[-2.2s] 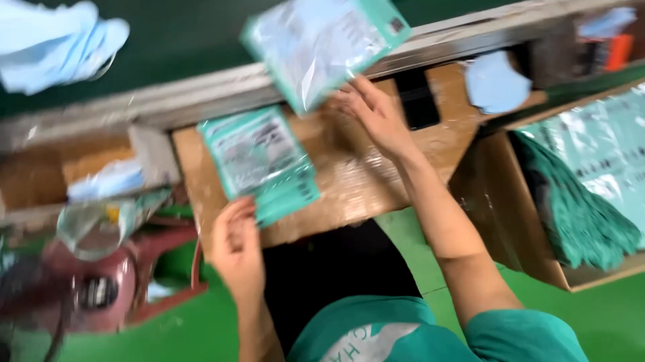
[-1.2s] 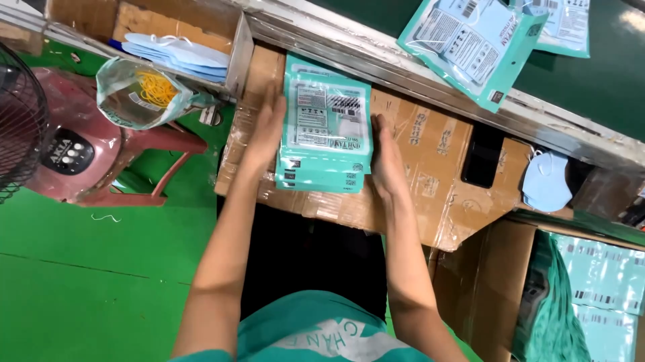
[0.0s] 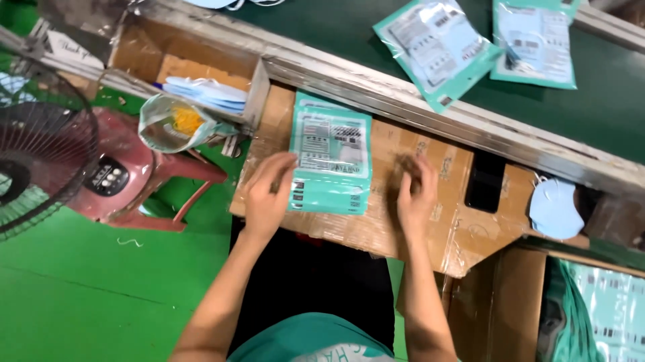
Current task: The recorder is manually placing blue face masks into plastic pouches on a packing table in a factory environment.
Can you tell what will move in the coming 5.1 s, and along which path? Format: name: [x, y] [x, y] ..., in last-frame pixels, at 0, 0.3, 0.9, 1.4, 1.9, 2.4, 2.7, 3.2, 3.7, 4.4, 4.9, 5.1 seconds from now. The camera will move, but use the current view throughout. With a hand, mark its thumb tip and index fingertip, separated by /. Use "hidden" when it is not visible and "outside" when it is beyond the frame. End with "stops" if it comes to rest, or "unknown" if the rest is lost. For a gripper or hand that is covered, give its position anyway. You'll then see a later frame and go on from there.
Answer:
bunch of blue face masks: hidden [290, 10] [391, 89] [441, 224] [420, 229] [413, 225] [423, 223] [406, 210] [351, 206] [375, 216] [384, 204] [374, 192]
teal plastic mask pouch: hidden hidden hidden hidden hidden hidden hidden [316, 172] [329, 164] [379, 158] [368, 174] [348, 169]
left hand: [289, 170]/[291, 156] [322, 88]/[318, 45] [410, 120]/[420, 112] [413, 236]/[422, 177] [407, 241]/[418, 200] [401, 237]/[393, 187] [398, 236]/[397, 192] [313, 199]/[320, 186] [335, 192]/[340, 182] [333, 198]/[316, 177] [364, 216]/[357, 206] [354, 211]/[351, 202]
right hand: [406, 174]/[414, 158] [399, 192]/[405, 178] [431, 198]/[459, 176] [427, 235]/[445, 205] [415, 238]/[467, 201] [401, 233]/[445, 207] [422, 243]/[423, 228] [424, 214]/[424, 197] [366, 198]/[378, 179] [391, 202]/[394, 201] [403, 206]/[423, 199] [375, 227]/[370, 217]

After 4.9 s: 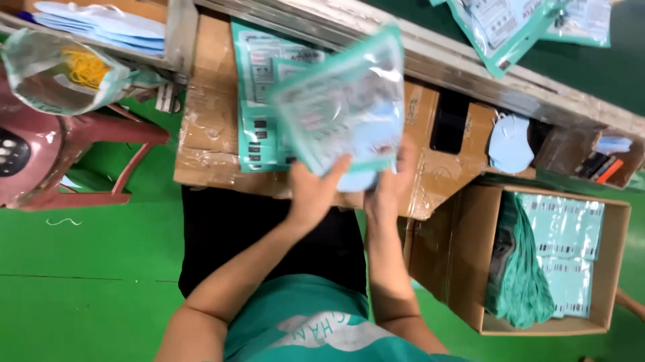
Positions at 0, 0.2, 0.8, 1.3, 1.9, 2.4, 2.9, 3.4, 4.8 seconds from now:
stack of empty teal pouches: [262, 93] [262, 93] [262, 93] [262, 93] [262, 93] [262, 93] [262, 93] [262, 93] [285, 82]
bunch of blue face masks: [371, 146] [358, 132] [359, 165] [359, 202] [356, 215] [340, 198] [323, 182] hidden hidden
teal plastic mask pouch: [343, 106] [321, 100] [315, 171] [333, 184] [322, 192] [314, 201] [301, 166] outside outside
left hand: [347, 160]/[337, 148] [336, 156]/[331, 144] [357, 187]/[366, 164] [326, 165]/[332, 160] [346, 188]/[353, 185] [356, 208]/[359, 203] [282, 153]/[286, 144] [248, 142]/[245, 118] [235, 79]/[229, 51]
right hand: [390, 145]/[412, 135] [358, 170]/[351, 158] [355, 196]/[365, 181] [414, 168]/[416, 170] [387, 191]/[391, 191] [373, 212]/[385, 206] [378, 191]/[392, 154] [403, 94]/[418, 67] [317, 113]/[334, 85]

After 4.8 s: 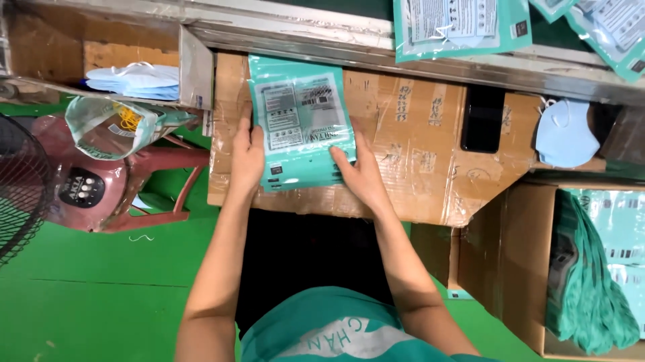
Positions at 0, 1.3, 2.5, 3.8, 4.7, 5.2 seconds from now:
bunch of blue face masks: hidden outside [416, 173] [422, 178] [430, 150] [373, 142]
teal plastic mask pouch: hidden hidden hidden hidden [283, 142] [286, 123]
left hand: [258, 128]/[252, 103] outside [399, 187]/[394, 135] [408, 194]/[395, 134] [303, 191]/[305, 174] [303, 159]/[300, 150]
right hand: [333, 146]/[348, 116] [393, 106]/[373, 92] [411, 191]/[455, 141] [406, 187]/[454, 146] [445, 156]/[451, 143] [394, 139]/[391, 123]

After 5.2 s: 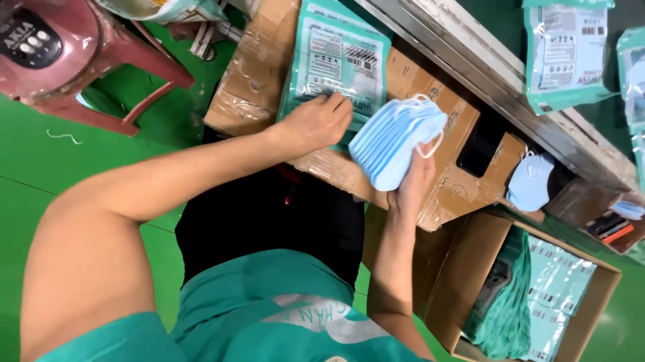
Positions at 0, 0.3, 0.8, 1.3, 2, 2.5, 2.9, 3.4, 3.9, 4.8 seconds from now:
stack of empty teal pouches: [336, 70] [336, 70] [336, 70] [336, 70] [336, 70] [336, 70] [336, 70] [336, 70] [336, 70] [341, 89]
bunch of blue face masks: [397, 141] [374, 157] [397, 160] [394, 140] [390, 184] [382, 198] [378, 198] [379, 200] [380, 201] hidden
teal plastic mask pouch: [338, 80] [338, 94] [407, 111] [384, 98] [416, 172] [447, 221] [447, 227] [473, 253] [456, 231] [551, 49]
left hand: [335, 124]/[337, 114] [357, 133]/[354, 131] [373, 181]/[383, 169] [368, 143]/[359, 123] [400, 189]/[414, 175] [355, 143]/[365, 140] [362, 159]/[363, 158] [378, 195]/[386, 191] [373, 166]/[378, 162] [305, 61]/[301, 36]
right hand: [420, 147]/[421, 131] [395, 149]/[410, 135] [398, 161]/[408, 154] [405, 165]/[409, 148] [373, 203]/[392, 189] [442, 192]/[447, 189] [422, 193]/[427, 196] [402, 223]/[416, 217] [421, 205]/[424, 202] [376, 120]/[395, 103]

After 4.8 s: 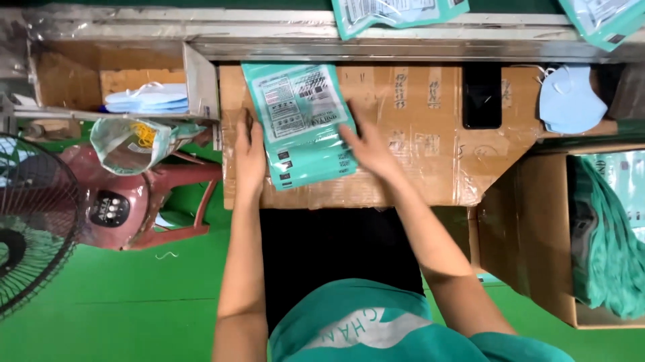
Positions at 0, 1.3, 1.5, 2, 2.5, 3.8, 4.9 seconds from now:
stack of empty teal pouches: [299, 123] [308, 113] [308, 110] [298, 112] stops
bunch of blue face masks: hidden hidden hidden outside outside [424, 148] [346, 154]
left hand: [256, 125]/[245, 108] [262, 104]/[251, 91] [262, 106]/[250, 88] outside outside [408, 166]/[391, 117] [308, 150]/[305, 146]
right hand: [340, 128]/[350, 101] [335, 109]/[348, 86] [343, 107]/[349, 86] [373, 99]/[354, 84] [379, 103]/[361, 89] [415, 164]/[443, 123] [357, 141]/[355, 130]

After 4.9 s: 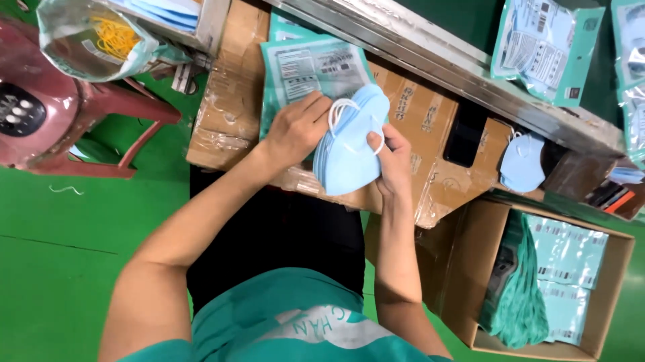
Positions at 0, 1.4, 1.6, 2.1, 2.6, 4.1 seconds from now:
bunch of blue face masks: [352, 141] [433, 104] [423, 87] [460, 164] hidden hidden
teal plastic mask pouch: [315, 82] [420, 97] [412, 81] [461, 166] [417, 205] [417, 200]
left hand: [326, 119]/[328, 113] [396, 170]/[397, 156] [390, 152]/[390, 137] [375, 161]/[357, 115] [393, 200]/[387, 189] [417, 193]/[428, 193]
right hand: [369, 133]/[369, 122] [429, 151]/[420, 139] [422, 161]/[408, 144] [494, 178]/[497, 169] [460, 201]/[462, 190] [423, 202]/[433, 200]

